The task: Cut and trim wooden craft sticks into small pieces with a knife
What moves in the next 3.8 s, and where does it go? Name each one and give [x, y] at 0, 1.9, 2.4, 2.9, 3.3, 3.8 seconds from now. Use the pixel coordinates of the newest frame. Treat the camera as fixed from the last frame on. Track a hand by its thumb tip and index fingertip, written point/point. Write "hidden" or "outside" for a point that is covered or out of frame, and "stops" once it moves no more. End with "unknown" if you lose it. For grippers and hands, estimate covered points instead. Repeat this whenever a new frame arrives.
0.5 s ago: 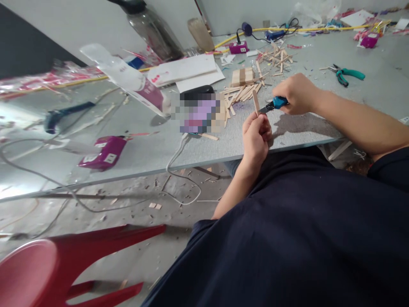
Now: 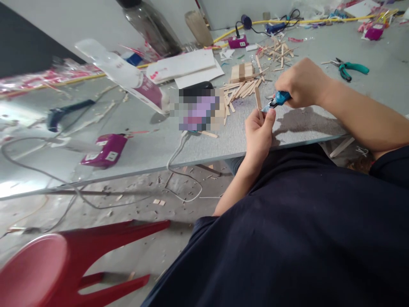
blue and black utility knife: [281, 98] [280, 107] [279, 92] [286, 80] [284, 92] [282, 91]
wooden craft stick: [259, 102] [255, 104] [263, 85] [269, 68] [273, 79] [269, 80]
left hand: [276, 101]/[264, 123] [266, 98]/[261, 125] unknown
right hand: [284, 99]/[286, 100] [290, 102]/[286, 106] [282, 95]/[284, 90] [281, 84]/[282, 87] [283, 95]/[283, 96] [279, 94]/[279, 95]

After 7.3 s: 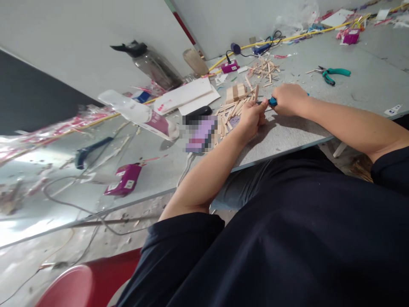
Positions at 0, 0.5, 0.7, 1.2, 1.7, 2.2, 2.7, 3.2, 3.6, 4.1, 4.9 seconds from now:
blue and black utility knife: [273, 101] [272, 101] [271, 102] [272, 101] [274, 102] [273, 102] [272, 100] [272, 91] [271, 84] [271, 85] [268, 89]
wooden craft stick: [256, 95] [255, 94] [255, 94] [254, 95] [259, 96] [259, 96] [256, 92] [251, 92] [248, 92] [249, 88] [251, 92]
left hand: [268, 97]/[256, 110] [267, 99]/[257, 109] [268, 100]/[256, 110] [268, 100]/[253, 112] [271, 106]/[254, 112] stops

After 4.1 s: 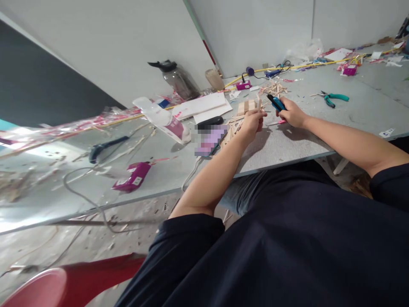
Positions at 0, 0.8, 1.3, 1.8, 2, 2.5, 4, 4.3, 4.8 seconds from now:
blue and black utility knife: [279, 104] [275, 107] [273, 107] [274, 116] [270, 114] [269, 112] [273, 111] [277, 117] [278, 117]
wooden craft stick: [259, 105] [260, 109] [259, 104] [248, 102] [244, 102] [241, 101] [257, 104] [261, 109] [261, 110]
right hand: [278, 114]/[276, 110] [271, 116]/[271, 103] [271, 114]/[264, 102] [273, 121]/[261, 107] [273, 127]/[260, 104] [271, 124]/[259, 102] [271, 114]/[276, 117] [274, 123]/[277, 121] [275, 123]/[279, 122]

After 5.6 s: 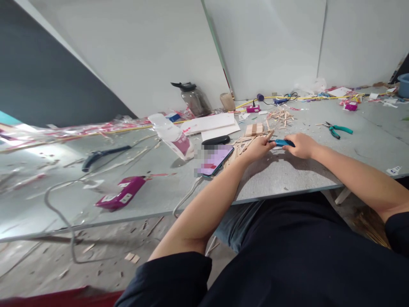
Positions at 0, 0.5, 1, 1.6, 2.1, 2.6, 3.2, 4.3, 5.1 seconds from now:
right hand: [282, 148]/[284, 147] [282, 149]/[283, 148] [282, 149]/[282, 143] [283, 146]/[281, 137] [284, 145]/[281, 138] [284, 146]/[284, 144] [284, 146]/[281, 138] [286, 144]/[282, 137] [284, 145]/[283, 143]

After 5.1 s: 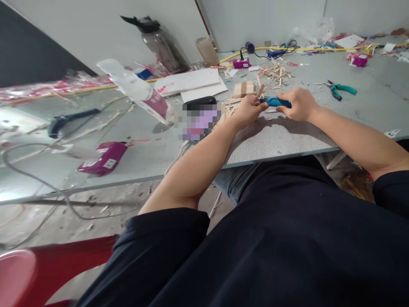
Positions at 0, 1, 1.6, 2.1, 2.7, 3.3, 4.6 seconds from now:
blue and black utility knife: [276, 102] [275, 101] [276, 100] [286, 83] [284, 88] [279, 101] [287, 119]
wooden craft stick: hidden [260, 92] [260, 93] [270, 95] [276, 108] [260, 113] [264, 122]
right hand: [277, 108]/[276, 106] [278, 108]/[275, 98] [278, 107]/[279, 101] [270, 84]/[279, 94] [267, 90]/[281, 107] [264, 111]/[273, 117] [282, 124]/[281, 121]

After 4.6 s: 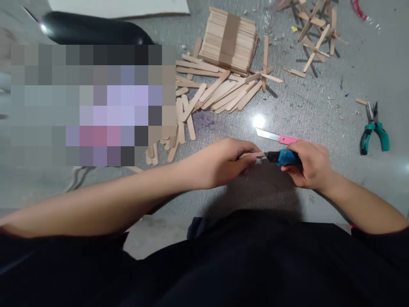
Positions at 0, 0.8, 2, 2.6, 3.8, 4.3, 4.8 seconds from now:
blue and black utility knife: [288, 158] [274, 165] [275, 161] [276, 160] [276, 160] [278, 154] [277, 161]
wooden craft stick: [254, 155] [256, 155] [262, 153] [264, 153] [262, 150] [264, 145] [260, 157]
left hand: [258, 160]/[256, 168] [247, 159]/[234, 155] [247, 159]/[242, 158] [249, 161]/[243, 159] [261, 162]/[239, 153] [259, 161]/[237, 153] [247, 165]/[239, 162]
right hand: [278, 166]/[278, 153] [260, 173]/[277, 161] [268, 165]/[282, 155] [268, 164]/[283, 159] [266, 161]/[280, 155] [268, 158]/[281, 145] [265, 165]/[281, 158]

